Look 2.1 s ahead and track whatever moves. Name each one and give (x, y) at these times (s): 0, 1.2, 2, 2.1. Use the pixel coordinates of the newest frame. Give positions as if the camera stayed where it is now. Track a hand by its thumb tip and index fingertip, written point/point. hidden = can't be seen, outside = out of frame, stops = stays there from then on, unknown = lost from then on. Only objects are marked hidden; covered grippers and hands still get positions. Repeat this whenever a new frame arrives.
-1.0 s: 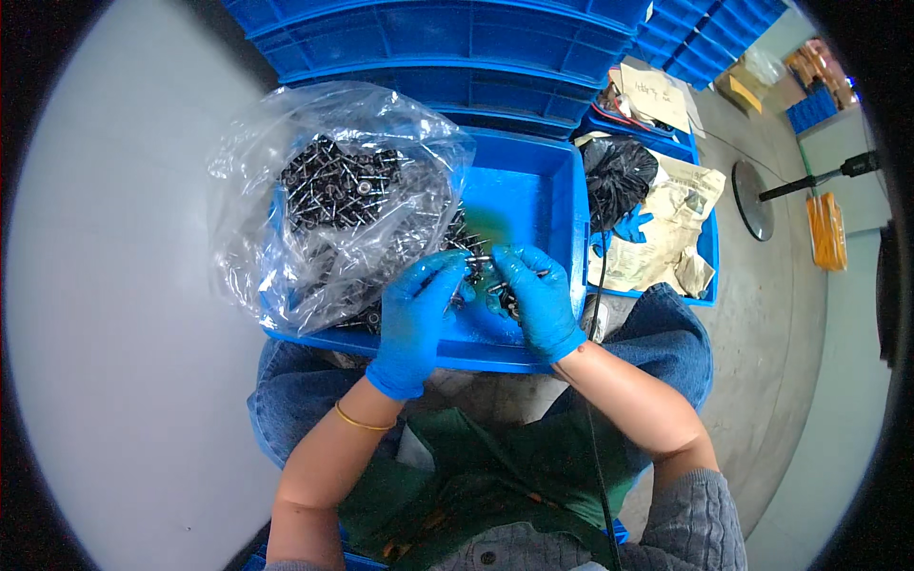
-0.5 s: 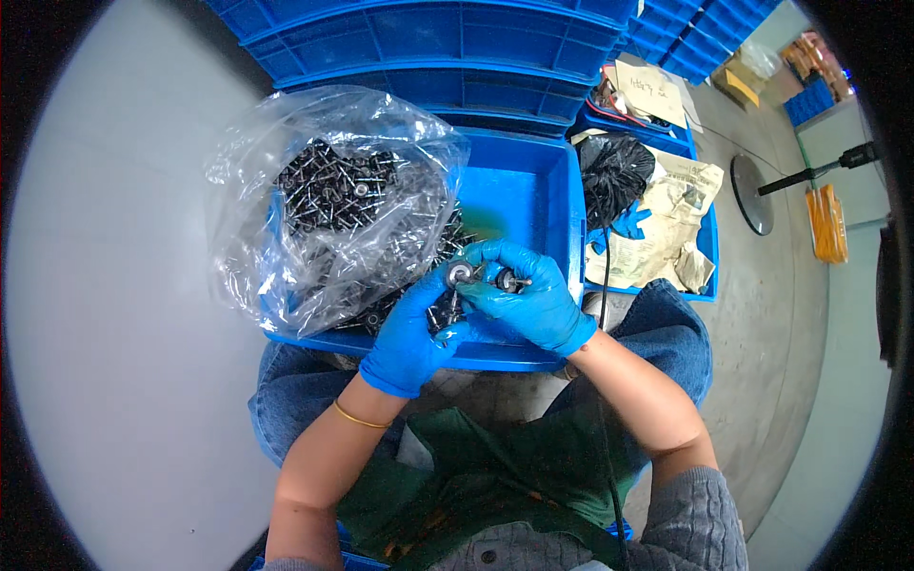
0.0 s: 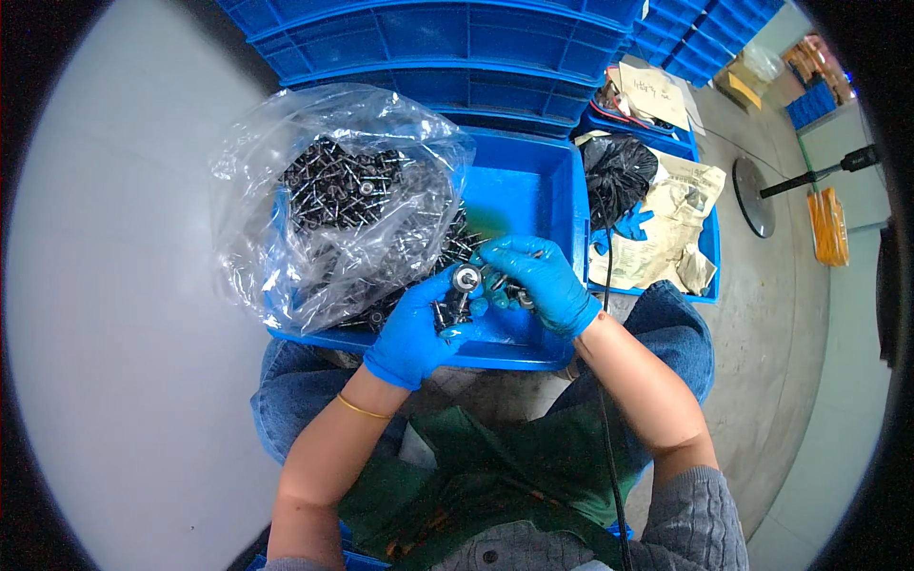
right hand: (491, 251)/(481, 258) (492, 280)/(484, 278) (484, 301)/(479, 296) (485, 292)/(480, 289)

